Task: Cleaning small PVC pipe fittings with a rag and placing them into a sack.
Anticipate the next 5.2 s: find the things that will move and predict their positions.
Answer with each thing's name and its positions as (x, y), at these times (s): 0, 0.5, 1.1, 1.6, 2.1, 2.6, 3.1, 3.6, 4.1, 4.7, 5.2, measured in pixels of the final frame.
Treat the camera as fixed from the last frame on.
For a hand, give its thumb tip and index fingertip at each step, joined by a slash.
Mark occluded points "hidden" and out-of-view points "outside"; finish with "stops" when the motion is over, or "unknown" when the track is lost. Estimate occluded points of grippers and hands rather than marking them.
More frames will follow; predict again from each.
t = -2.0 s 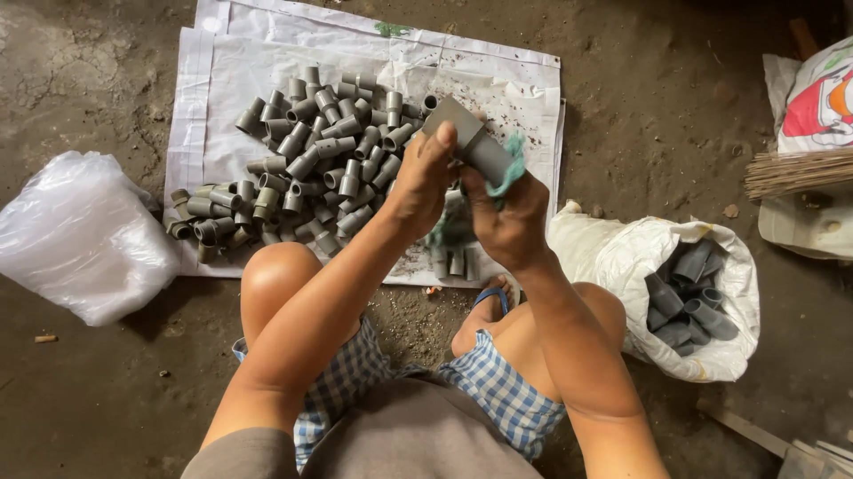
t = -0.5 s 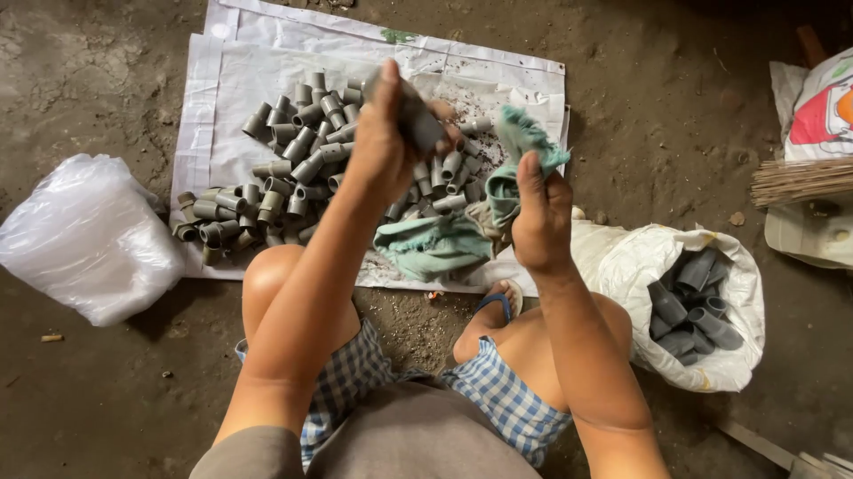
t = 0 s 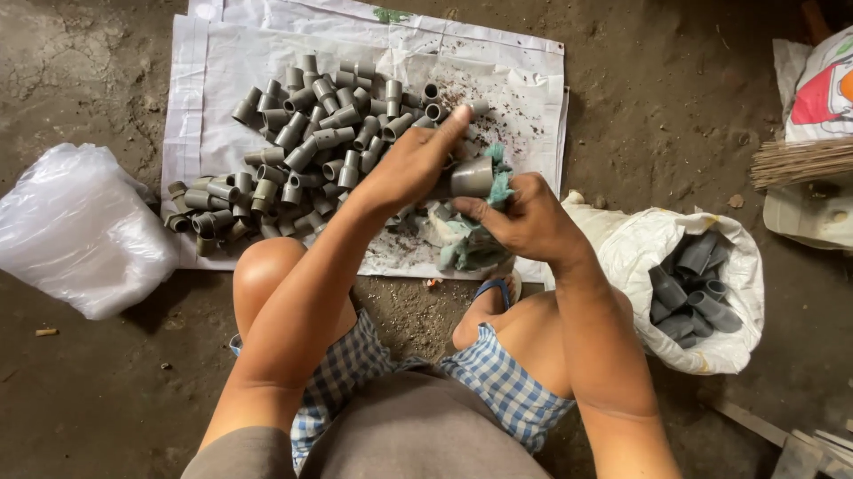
grey PVC pipe fitting: (456, 178) (464, 157) (456, 149) (477, 191) (426, 180) (420, 149) (458, 200) (464, 162) (410, 123) (483, 158) (472, 151)
green cloth rag: (473, 226) (452, 223) (550, 180) (535, 163) (486, 160) (476, 175) (442, 245) (449, 220) (490, 191) (492, 192) (517, 161)
left hand: (480, 121)/(474, 179) (463, 129)/(441, 161) (448, 112)/(446, 146) (498, 156)/(500, 149) (449, 133)/(438, 159) (426, 107)/(423, 128) (471, 147)/(439, 179) (458, 109)/(426, 149) (398, 82)/(388, 113) (472, 132)/(471, 184) (455, 125)/(477, 170)
right hand: (454, 200)/(490, 229) (469, 172)/(482, 174) (558, 147)/(551, 125) (545, 146)/(525, 150) (522, 160)/(525, 133) (532, 191)/(513, 191) (450, 241)/(447, 230) (457, 188)/(465, 172) (540, 150)/(536, 120) (468, 166)/(499, 130) (528, 178)/(522, 108)

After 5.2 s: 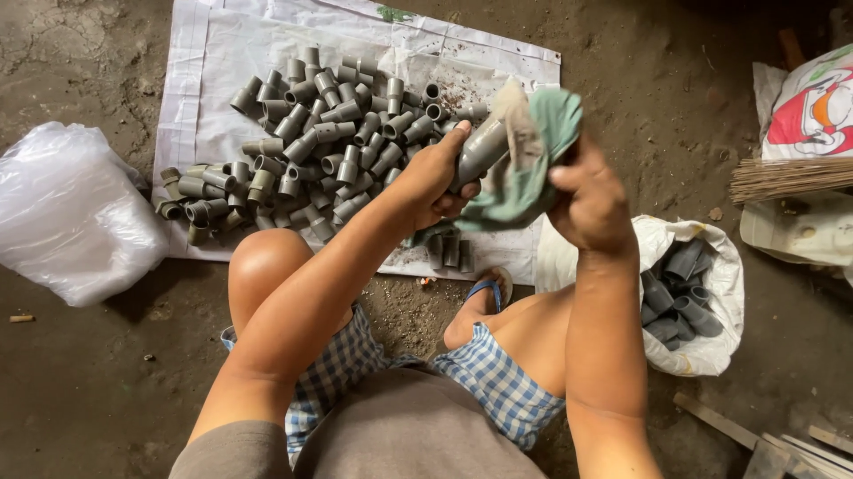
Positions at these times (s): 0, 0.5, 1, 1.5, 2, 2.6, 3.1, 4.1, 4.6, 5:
grey PVC pipe fitting: (481, 149) (478, 153) (460, 138) (468, 148) (499, 135) (496, 136) (499, 146) stops
green cloth rag: (529, 160) (508, 142) (482, 122) (493, 132) (521, 144) (523, 141) (516, 149) (522, 149) (526, 152) (523, 142)
left hand: (467, 123)/(484, 168) (473, 130)/(475, 165) (436, 126)/(467, 160) (456, 129)/(474, 163) (482, 129)/(485, 158) (484, 135)/(492, 174) (501, 156)/(504, 180) (506, 169)/(496, 135) (510, 167)/(502, 134) (510, 163)/(497, 136)
right hand: (539, 177)/(536, 109) (484, 143)/(491, 149) (457, 143)/(482, 113) (468, 153)/(488, 122) (516, 130)/(531, 133) (507, 153)/(526, 124) (544, 115)/(521, 146) (535, 122)/(529, 159) (553, 121)/(537, 156) (539, 114)/(521, 141)

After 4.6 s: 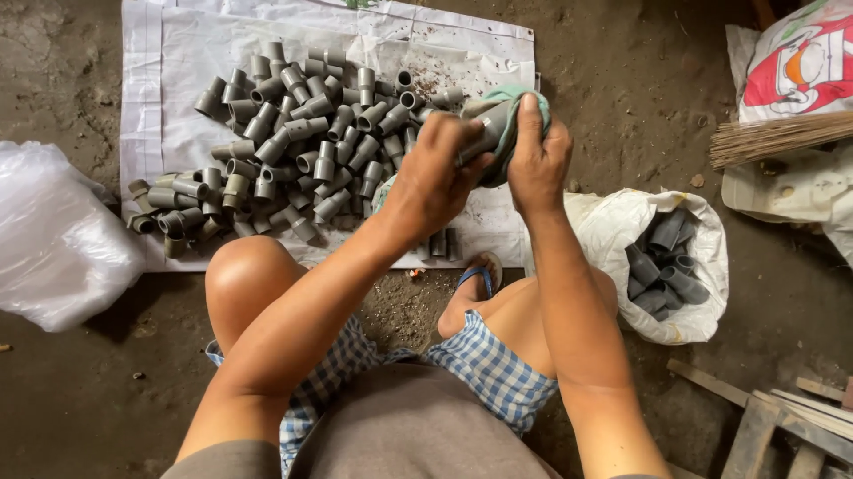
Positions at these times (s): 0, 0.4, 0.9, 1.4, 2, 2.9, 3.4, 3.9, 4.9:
grey PVC pipe fitting: (485, 132) (480, 130) (472, 121) (486, 125) (479, 107) (464, 114) (463, 117) (469, 124) (491, 132)
green cloth rag: (504, 136) (500, 126) (499, 109) (520, 119) (505, 154) (491, 110) (500, 124) (500, 117) (539, 128)
left hand: (489, 153)/(478, 119) (488, 149)/(473, 122) (477, 139)/(478, 98) (464, 122)/(467, 129) (476, 133)/(467, 78) (468, 125)/(458, 97) (477, 139)/(446, 101) (473, 148)/(466, 85) (483, 163)/(485, 110)
right hand: (530, 102)/(516, 139) (514, 96)/(499, 125) (499, 96)/(479, 81) (566, 75)/(529, 83) (553, 104)/(529, 86) (475, 103)/(468, 109) (478, 110)/(480, 125) (468, 111)/(476, 140) (605, 72)/(550, 64)

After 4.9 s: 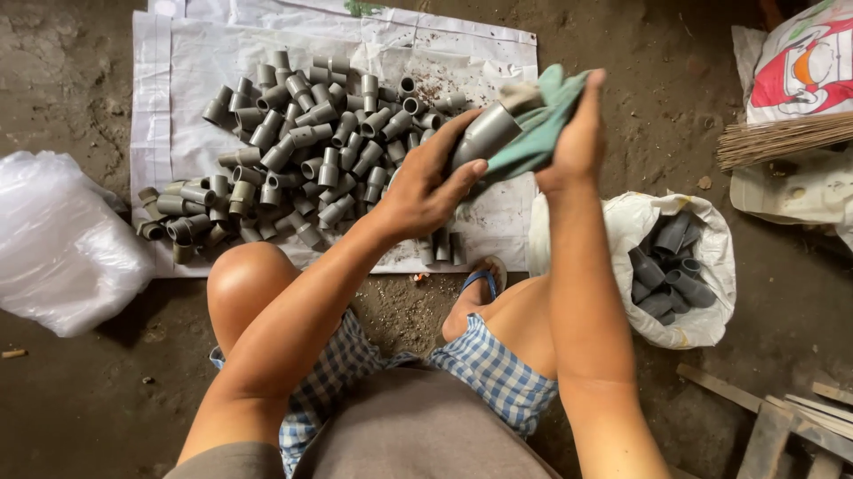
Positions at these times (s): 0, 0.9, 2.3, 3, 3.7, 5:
green cloth rag: (536, 130) (484, 177) (478, 185) (484, 187) (486, 186) (545, 180)
left hand: (479, 166)/(480, 114) (478, 157)/(483, 101) (478, 162)/(487, 117) (474, 167)/(484, 120) (464, 158)/(486, 134) (486, 173)/(484, 129)
right hand: (599, 74)/(545, 67) (481, 132)/(549, 115) (474, 148)/(503, 85) (488, 155)/(502, 86) (536, 94)/(519, 99) (566, 150)/(569, 102)

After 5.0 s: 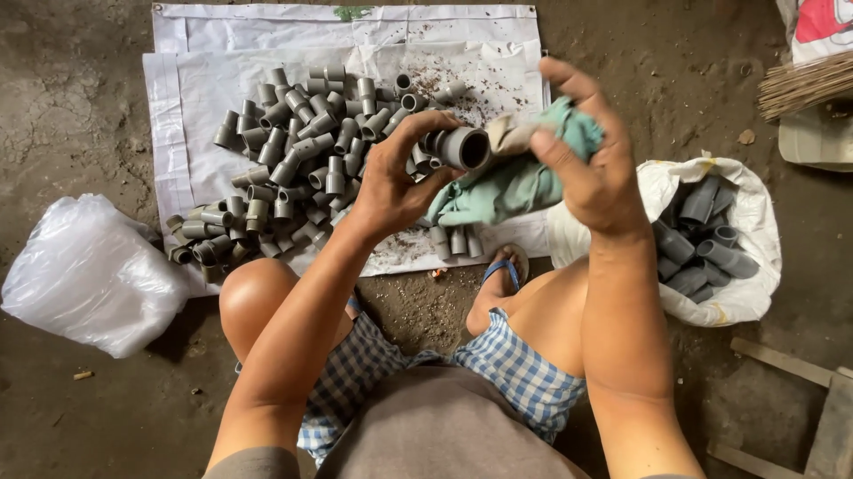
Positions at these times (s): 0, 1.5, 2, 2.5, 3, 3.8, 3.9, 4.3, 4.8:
grey PVC pipe fitting: (456, 146) (441, 139) (434, 167) (442, 170) (430, 190) (433, 244) (440, 237) (450, 209) (436, 216)
green cloth rag: (517, 170) (493, 159) (495, 133) (491, 128) (456, 187) (479, 186) (502, 166) (514, 159) (435, 243)
left hand: (463, 169)/(451, 124) (442, 156)/(433, 118) (476, 197)/(445, 135) (474, 194)/(452, 163) (424, 209)/(421, 181) (431, 287)/(423, 282) (448, 266)/(452, 262) (450, 227)/(478, 193) (419, 226)/(423, 219)
right hand: (532, 137)/(532, 84) (543, 178)/(548, 63) (487, 147)/(523, 62) (498, 123)/(510, 73) (443, 170)/(442, 168) (484, 154)/(507, 160) (582, 114)/(558, 114) (527, 135)/(545, 75) (466, 233)/(412, 197)

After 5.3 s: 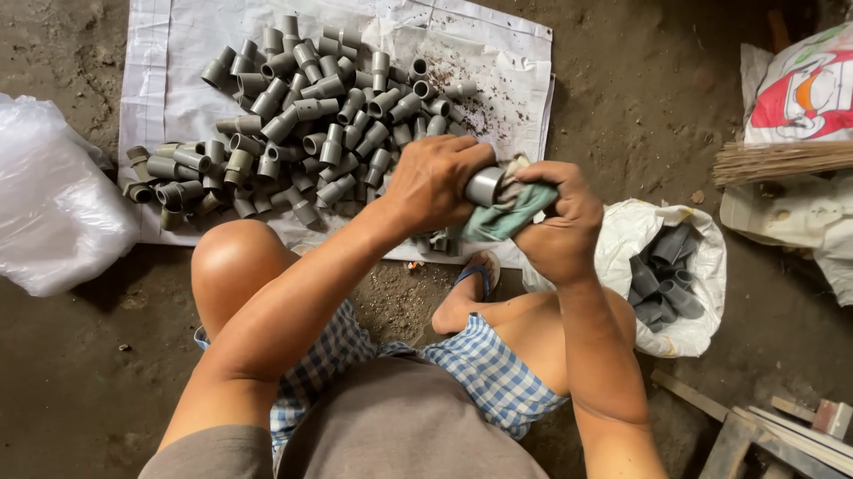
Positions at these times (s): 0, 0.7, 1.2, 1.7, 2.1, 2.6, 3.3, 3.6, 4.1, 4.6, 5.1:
grey PVC pipe fitting: (478, 185) (484, 191) (454, 191) (439, 214) (477, 179) (470, 173) (434, 116) (455, 135) (437, 126) (427, 136) (376, 107)
green cloth rag: (510, 209) (492, 214) (474, 193) (463, 188) (481, 208) (429, 213) (431, 206) (439, 213) (429, 192) (412, 205) (516, 165)
left hand: (467, 194)/(482, 174) (482, 155)/(482, 163) (437, 206)/(439, 197) (430, 246)/(422, 237) (490, 202)/(482, 155) (473, 144)/(479, 134) (457, 70)/(451, 90) (477, 102)/(508, 26) (443, 65)/(431, 72) (434, 67)/(438, 61) (350, 39)/(357, 62)
right hand: (499, 194)/(525, 172) (494, 208)/(516, 135) (488, 192)/(466, 176) (469, 212)/(450, 198) (499, 186)/(488, 171) (473, 175)/(476, 177) (449, 125)/(458, 123) (451, 165)/(444, 201) (448, 112)/(456, 119) (440, 156)/(433, 158) (609, 137)/(608, 102)

